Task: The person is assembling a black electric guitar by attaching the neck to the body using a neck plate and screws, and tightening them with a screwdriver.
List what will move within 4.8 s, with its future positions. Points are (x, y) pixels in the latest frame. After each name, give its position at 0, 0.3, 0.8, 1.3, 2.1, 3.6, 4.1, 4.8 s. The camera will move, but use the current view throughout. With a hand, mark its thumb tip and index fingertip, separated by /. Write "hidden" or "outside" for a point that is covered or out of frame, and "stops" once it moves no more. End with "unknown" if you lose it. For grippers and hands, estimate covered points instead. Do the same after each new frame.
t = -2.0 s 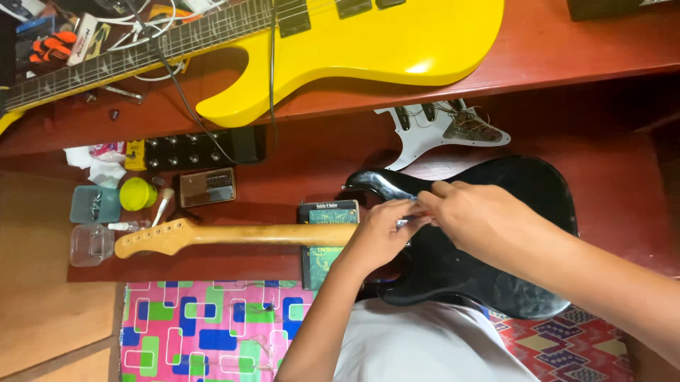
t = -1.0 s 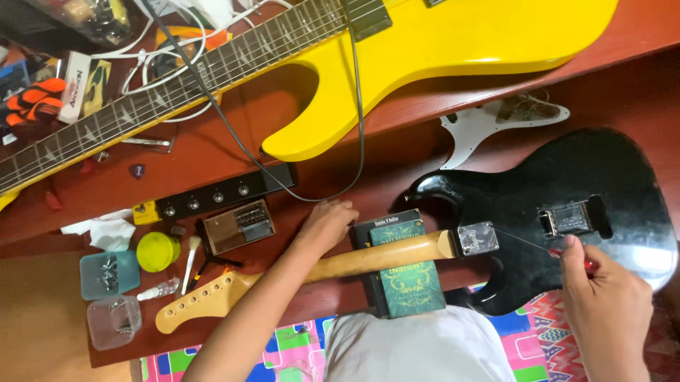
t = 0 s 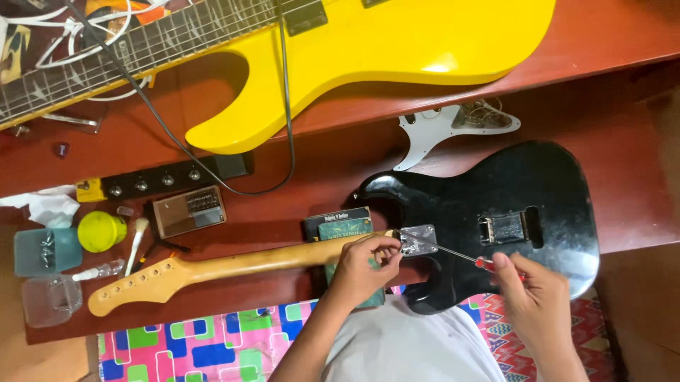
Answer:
red-handled screwdriver: (478, 261) (504, 260) (496, 260) (482, 267) (466, 267) (458, 272) (468, 265) (466, 252)
small metal screw: (403, 248) (416, 253) (420, 256) (418, 257) (411, 257) (411, 256) (409, 257) hidden
left hand: (398, 256)/(399, 248) (409, 257)/(413, 252) (413, 261)/(418, 254) (413, 258)/(413, 257) (406, 260)/(408, 258) (404, 259)/(408, 260) (402, 260)/(409, 254) (494, 263)/(493, 246)
right hand: (500, 256)/(507, 295) (524, 256)/(530, 287) (514, 258)/(528, 279) (500, 265)/(513, 275) (484, 266)/(501, 281) (459, 274)/(471, 264) (475, 274)/(459, 257) (466, 259)/(457, 244)

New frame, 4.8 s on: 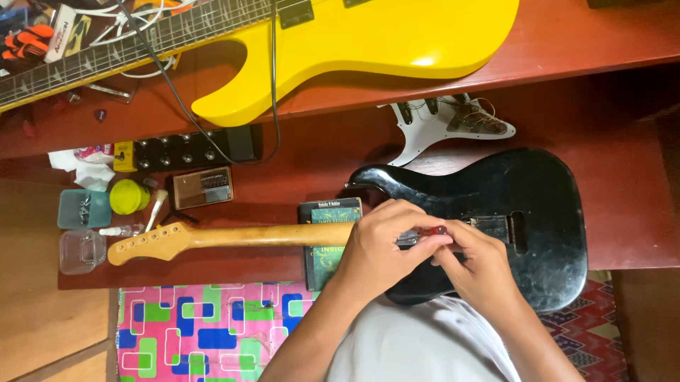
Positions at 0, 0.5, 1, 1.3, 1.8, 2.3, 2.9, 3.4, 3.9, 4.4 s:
red-handled screwdriver: (427, 231) (429, 235) (429, 225) (425, 222) (415, 223) (417, 220) (425, 226) (410, 231) hidden hidden
left hand: (444, 237)/(444, 222) (443, 243)/(452, 217) (443, 233)/(447, 215) (438, 231)/(441, 209) (421, 232)/(427, 202) (421, 235)/(425, 212) (419, 234)/(432, 224) (414, 239)/(423, 233) (404, 238)/(414, 229) (399, 242)/(413, 227)
right hand: (433, 243)/(425, 228) (426, 244)/(427, 234) (429, 239)/(427, 233) (426, 232)/(433, 232) (412, 236)/(422, 234) (441, 236)/(413, 225) (434, 238)/(432, 228) (420, 238)/(434, 240) (422, 244)/(416, 232) (409, 246)/(414, 239)

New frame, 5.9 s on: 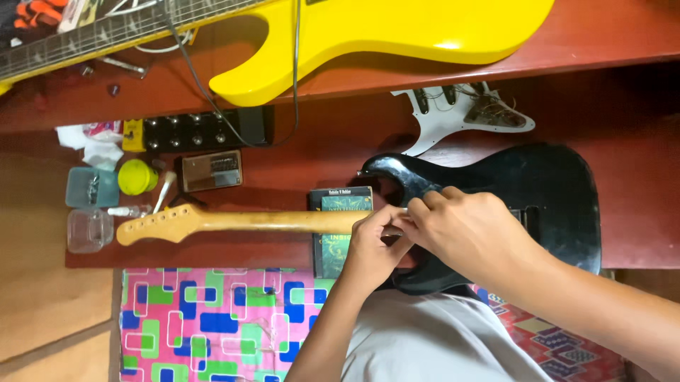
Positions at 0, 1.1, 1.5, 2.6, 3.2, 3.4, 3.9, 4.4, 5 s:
left hand: (416, 233)/(416, 225) (420, 236)/(422, 238) (404, 232)/(415, 226) (405, 232)/(411, 232) (404, 234)/(405, 234) (401, 230)/(404, 230) (399, 232)/(409, 234) (404, 229)/(412, 223) (409, 235)/(407, 224)
right hand: (405, 226)/(434, 231) (428, 241)/(436, 245) (412, 235)/(417, 220) (414, 238)/(411, 229) (403, 232)/(405, 214) (406, 232)/(402, 213) (409, 232)/(408, 215) (417, 228)/(415, 217) (418, 231)/(419, 219)

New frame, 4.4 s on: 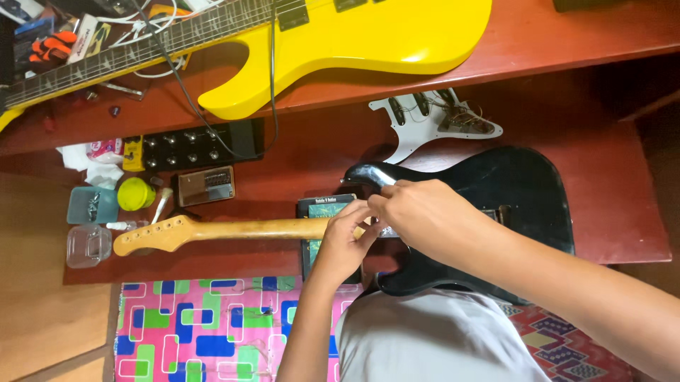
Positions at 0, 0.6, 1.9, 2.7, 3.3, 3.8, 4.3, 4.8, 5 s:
red-handled screwdriver: hidden hidden hidden (426, 222) (440, 235) (437, 235) (429, 234) (425, 229) (424, 230)
left hand: (379, 225)/(386, 218) (385, 231)/(382, 220) (391, 233)/(408, 230) (416, 228)/(442, 205) (402, 230)/(399, 229) (400, 230)/(401, 230) (405, 231)/(403, 232) (400, 228)/(401, 227) (396, 218)/(403, 205)
right hand: (389, 222)/(387, 212) (391, 225)/(392, 214) (399, 229)/(413, 234) (421, 230)/(434, 234) (441, 240)/(445, 235) (440, 241)/(445, 239) (431, 240)/(434, 234) (427, 238)/(427, 219) (418, 240)/(426, 233)

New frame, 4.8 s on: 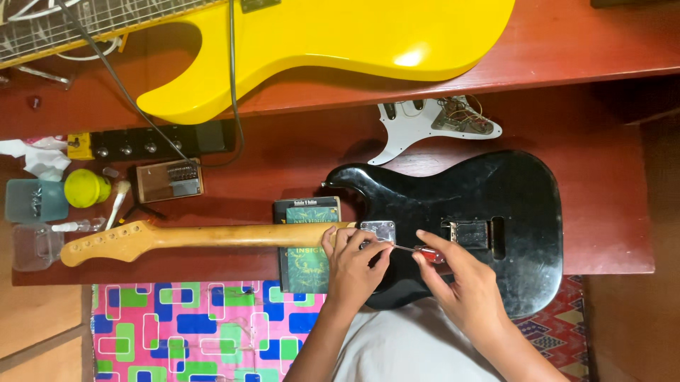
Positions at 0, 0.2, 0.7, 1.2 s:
red-handled screwdriver: (419, 253) (418, 255) (437, 236) (429, 229)
left hand: (390, 245)/(391, 245) (388, 251)/(396, 235) (434, 246)/(436, 213) (396, 251)/(391, 226)
right hand: (420, 264)/(420, 241) (411, 268)/(419, 257) (425, 242)/(420, 237) (421, 230)/(420, 228)

